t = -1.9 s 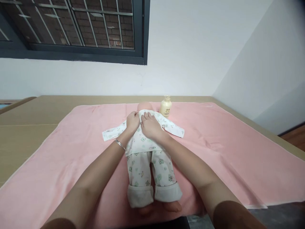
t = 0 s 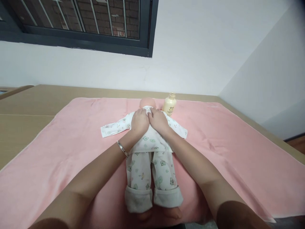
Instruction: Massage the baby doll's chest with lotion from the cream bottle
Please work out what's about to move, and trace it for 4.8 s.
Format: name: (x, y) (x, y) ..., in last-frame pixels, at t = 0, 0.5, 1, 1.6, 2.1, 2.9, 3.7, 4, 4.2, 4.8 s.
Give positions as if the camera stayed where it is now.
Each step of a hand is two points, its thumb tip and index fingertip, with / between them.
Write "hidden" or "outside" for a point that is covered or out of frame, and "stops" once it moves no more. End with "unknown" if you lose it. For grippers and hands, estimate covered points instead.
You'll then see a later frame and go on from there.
right hand: (150, 113)/(149, 111) (148, 114)/(147, 112) (148, 117)/(147, 114) (148, 117)/(147, 112) (150, 115)/(151, 111) (151, 119)/(152, 118) (149, 116)/(151, 116) (150, 115)/(152, 112) stops

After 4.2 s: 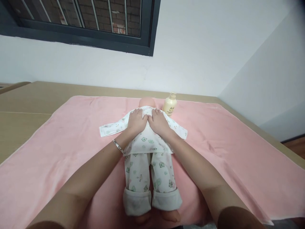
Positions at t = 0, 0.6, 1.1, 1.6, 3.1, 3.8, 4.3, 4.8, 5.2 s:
left hand: (145, 115)/(143, 112) (146, 116)/(143, 113) (144, 114)/(145, 115) (146, 117)/(145, 116) (146, 116)/(147, 116) (146, 114)/(147, 116) (146, 116)/(146, 118) (146, 119)/(145, 122) (145, 115)/(146, 115)
right hand: (150, 115)/(152, 111) (150, 115)/(152, 111) (149, 118)/(153, 118) (150, 116)/(152, 115) (150, 114)/(151, 114) (151, 117)/(153, 122) (151, 114)/(152, 116) (150, 118)/(150, 117) (149, 119)/(148, 115)

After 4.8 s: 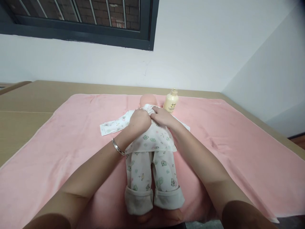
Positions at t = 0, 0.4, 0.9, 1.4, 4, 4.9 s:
left hand: (147, 116)/(146, 119) (146, 112)/(147, 112) (149, 114)/(147, 111) (146, 112)/(148, 112) (149, 105)/(154, 95) (159, 80)/(165, 86)
right hand: (151, 115)/(150, 114) (150, 116)/(149, 112) (153, 114)/(148, 112) (155, 109)/(150, 102) (149, 110)/(143, 106) (171, 90)/(173, 84)

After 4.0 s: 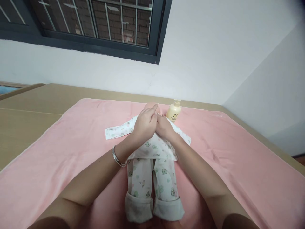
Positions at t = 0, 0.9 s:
left hand: (154, 114)/(159, 105) (164, 91)/(169, 97)
right hand: (153, 118)/(147, 114) (175, 101)/(177, 95)

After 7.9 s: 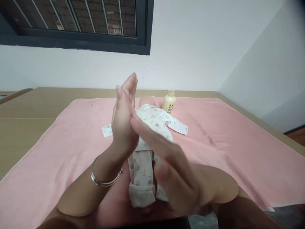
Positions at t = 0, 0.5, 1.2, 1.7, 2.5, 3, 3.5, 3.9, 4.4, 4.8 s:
left hand: (120, 85)/(138, 75) (141, 112)/(144, 108) (142, 113)/(144, 109) (142, 113)/(143, 109) (146, 114)/(143, 109) (146, 114)/(144, 110) (146, 115)/(144, 111) (146, 113)/(146, 113) (145, 113)/(145, 114) (147, 114)/(145, 115)

